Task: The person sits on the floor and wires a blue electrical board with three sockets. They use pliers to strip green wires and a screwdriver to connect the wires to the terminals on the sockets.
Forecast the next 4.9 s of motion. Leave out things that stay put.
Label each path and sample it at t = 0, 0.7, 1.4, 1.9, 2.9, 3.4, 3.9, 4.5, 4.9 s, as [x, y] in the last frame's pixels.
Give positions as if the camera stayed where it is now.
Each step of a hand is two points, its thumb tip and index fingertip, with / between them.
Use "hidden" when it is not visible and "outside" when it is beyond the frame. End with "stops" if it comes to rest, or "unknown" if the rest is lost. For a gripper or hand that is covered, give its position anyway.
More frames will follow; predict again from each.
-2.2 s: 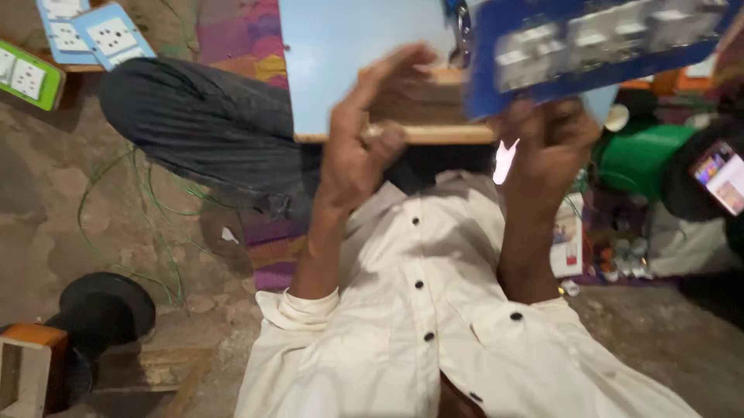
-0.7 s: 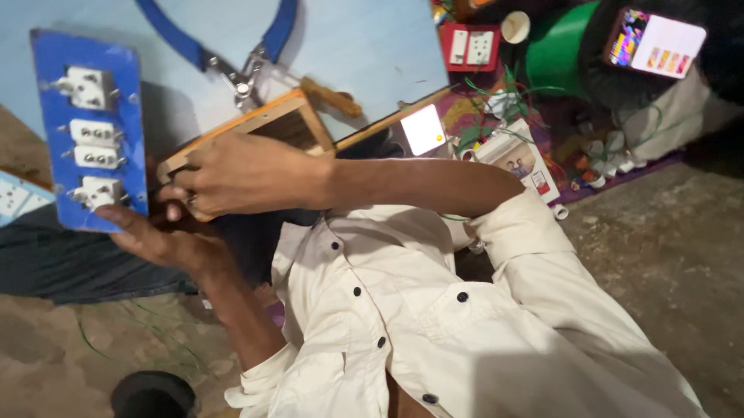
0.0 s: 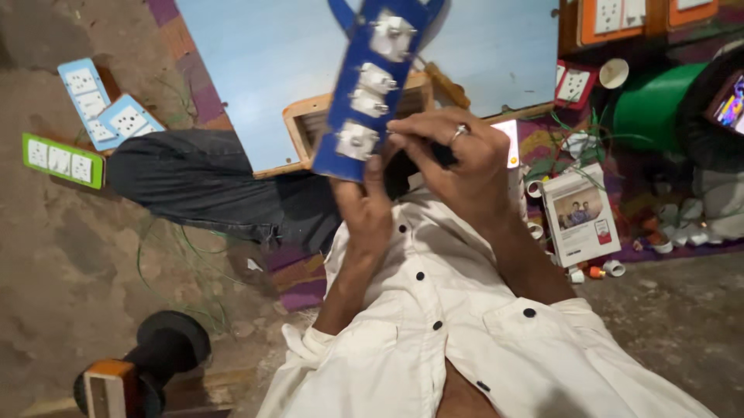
blue socket board: [372, 84] [383, 96] [395, 103] [405, 118] [350, 156] [371, 142] [366, 133] [367, 119] [367, 119]
left hand: [370, 156]/[352, 130] [385, 162]/[380, 138] [390, 164]/[398, 139] [395, 183]/[395, 168] [337, 213]/[328, 189] [343, 185]/[343, 168] [391, 172]/[320, 106] [249, 180]/[201, 175] [280, 253]/[262, 242]
right hand: [396, 141]/[396, 123] [406, 138]/[412, 125] [407, 105]/[419, 91] [417, 112]/[435, 113] [475, 133]/[533, 111] [567, 100]/[569, 93] [477, 20]/[454, 9] outside outside

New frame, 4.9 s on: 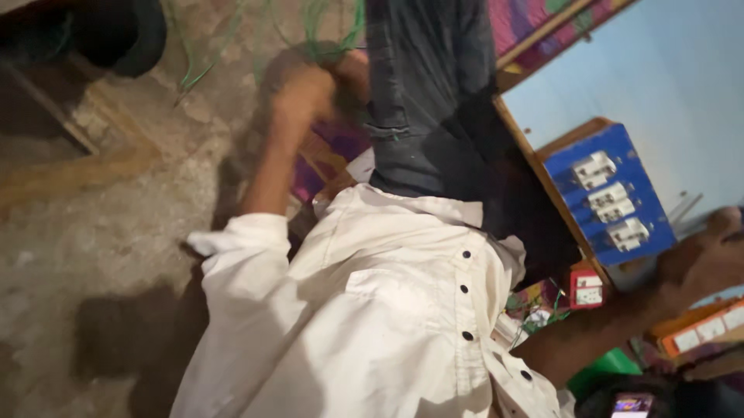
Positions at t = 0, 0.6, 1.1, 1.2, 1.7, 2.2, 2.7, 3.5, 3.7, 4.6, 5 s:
blue-handled pliers: outside outside outside outside outside outside outside [613, 319] [596, 311] outside outside
amber-handled screwdriver: [686, 209] [686, 209] [686, 209] [686, 209] [686, 209] [686, 209] [686, 209] [686, 209] [686, 209] [650, 247] [704, 356]
length of green wire: [331, 29] [331, 29] [331, 29] [331, 29] [331, 29] outside outside [467, 174] [487, 168] [463, 171] [454, 161]
left hand: [334, 121]/[333, 94] [381, 125]/[390, 107] [319, 21]/[324, 9] [320, 0]/outside outside outside outside/[434, 2] [595, 276]/[602, 268] [604, 279]/[620, 275] [612, 250]/[607, 237] [568, 235]/[583, 230]
right hand: [705, 215]/outside [733, 217]/outside [727, 202]/outside [730, 195]/outside [722, 200]/outside [695, 200]/outside [723, 210]/outside [558, 294]/[592, 278] [546, 292]/[575, 291] [620, 263]/[669, 246] [669, 364]/outside

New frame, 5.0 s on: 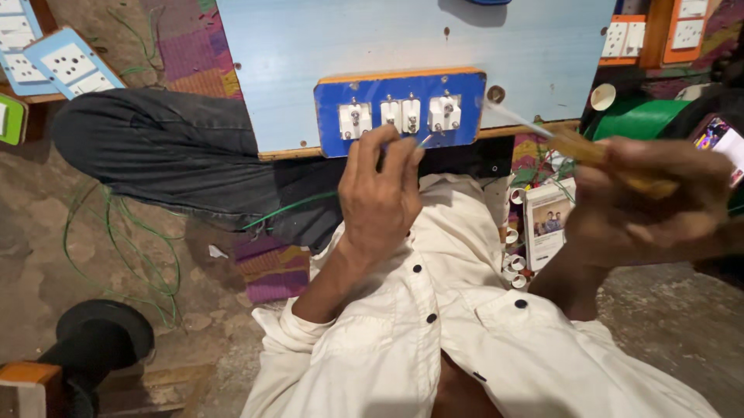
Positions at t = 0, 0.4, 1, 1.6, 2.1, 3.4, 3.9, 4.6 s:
amber-handled screwdriver: [570, 142] [501, 144] [506, 141] [502, 141] [492, 131] [485, 141] [482, 147] [372, 60]
length of green wire: [296, 204] [293, 206] [292, 205] [298, 214] [304, 203] [291, 217] stops
left hand: [415, 153]/[410, 144] [413, 158]/[422, 130] [409, 165]/[426, 131] [416, 155]/[428, 121] [443, 139]/[441, 113] [416, 140]/[436, 109] [412, 140]/[433, 111] [447, 113]/[440, 81]
right hand: [577, 160]/[647, 175] [514, 153]/[576, 140] [508, 143]/[529, 129] [502, 146]/[543, 136] [499, 141]/[526, 131] [453, 153]/[462, 130] [463, 159]/[475, 135] [388, 12]/outside

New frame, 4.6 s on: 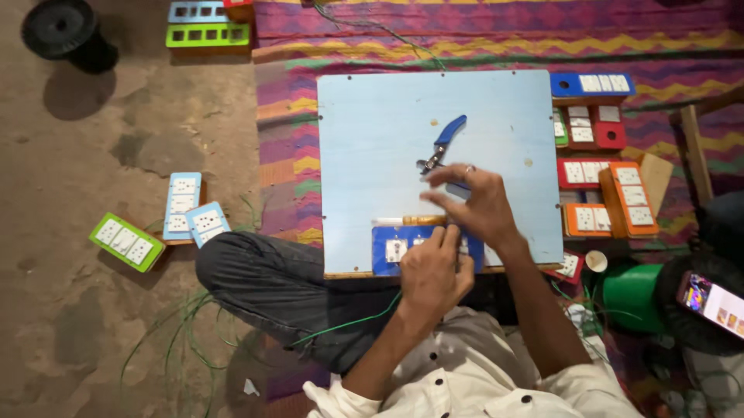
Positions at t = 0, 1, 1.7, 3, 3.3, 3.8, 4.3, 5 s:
blue-handled pliers: [441, 157] [442, 292] [459, 308] [489, 270] [496, 274] [493, 275] [493, 196] [449, 160]
length of green wire: [349, 323] [330, 311] [334, 337] [347, 312] [348, 313] [349, 299] [346, 312] [338, 322]
left hand: [464, 256]/[457, 235] [428, 269]/[421, 258] [436, 292]/[431, 282] [457, 255]/[451, 249] [465, 258]/[451, 254] [479, 261]/[461, 255] [466, 251]/[442, 255] [446, 264]/[432, 255]
right hand: [423, 197]/[428, 168] [444, 313]/[433, 303] [449, 313]/[458, 298] [487, 290]/[496, 248] [493, 289]/[501, 256] [489, 297]/[495, 275] [476, 217]/[502, 183] [448, 209]/[439, 198]

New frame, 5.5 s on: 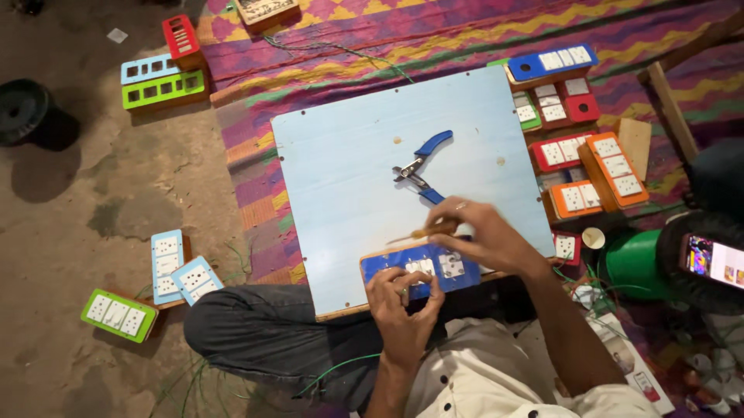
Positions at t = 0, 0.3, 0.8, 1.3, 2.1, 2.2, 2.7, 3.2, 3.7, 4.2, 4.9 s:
amber-handled screwdriver: [428, 231] [540, 233] [463, 291] [466, 297] [460, 258] [465, 254] [448, 303] [445, 311] [441, 312] [436, 303] [449, 313]
length of green wire: [339, 365] [344, 362] [345, 357] [345, 358] [341, 361] [342, 361] [356, 358] [368, 362] [372, 363] [355, 364] [357, 362]
left hand: [435, 279]/[419, 278] [438, 279]/[419, 282] [424, 284]/[416, 276] [425, 285]/[417, 275] [434, 284]/[414, 285] [441, 284]/[419, 279] [432, 291]/[407, 295] [425, 301]/[404, 286] [423, 301]/[405, 292] [426, 301]/[406, 281] [429, 297]/[416, 286]
right hand: [437, 238]/[433, 223] [512, 249]/[504, 230] [454, 294]/[442, 278] [445, 291]/[456, 289] [458, 272]/[448, 243] [469, 262]/[467, 248] [443, 316]/[455, 310] [430, 327]/[434, 313] [421, 333]/[417, 312] [429, 312]/[425, 297] [449, 311]/[455, 291]

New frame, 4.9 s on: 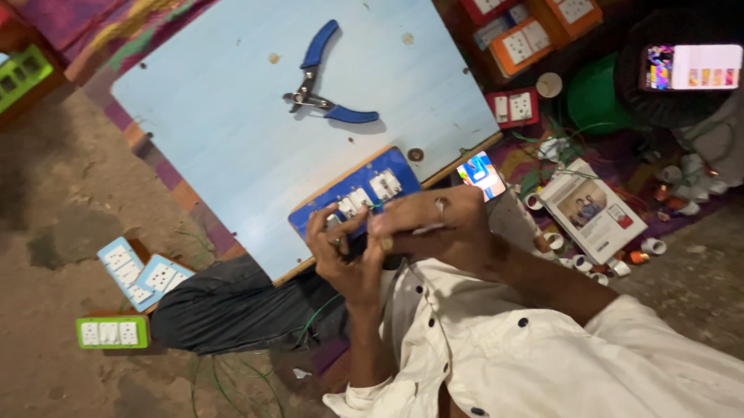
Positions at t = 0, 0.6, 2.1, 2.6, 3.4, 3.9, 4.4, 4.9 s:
amber-handled screwdriver: [385, 239] [509, 176] [397, 363] [454, 266] [376, 169] [363, 188] [364, 192] [396, 152]
length of green wire: [320, 310] [325, 305] [313, 311] [304, 320] [306, 324] [322, 295] [324, 291] [327, 286]
smartphone with bright screen: [480, 176] [483, 179] outside hidden hidden hidden hidden hidden
left hand: [375, 219]/[356, 215] [368, 216]/[342, 219] [374, 203]/[360, 205] [366, 197]/[340, 195] [359, 221]/[348, 214] [365, 215]/[353, 209] stops
right hand: [385, 237]/[382, 216] [474, 176]/[491, 163] [366, 390]/[368, 370] [552, 300]/[545, 290] [394, 150]/[396, 130] [372, 177]/[377, 160] [375, 182]/[378, 169] [373, 140]/[365, 127]

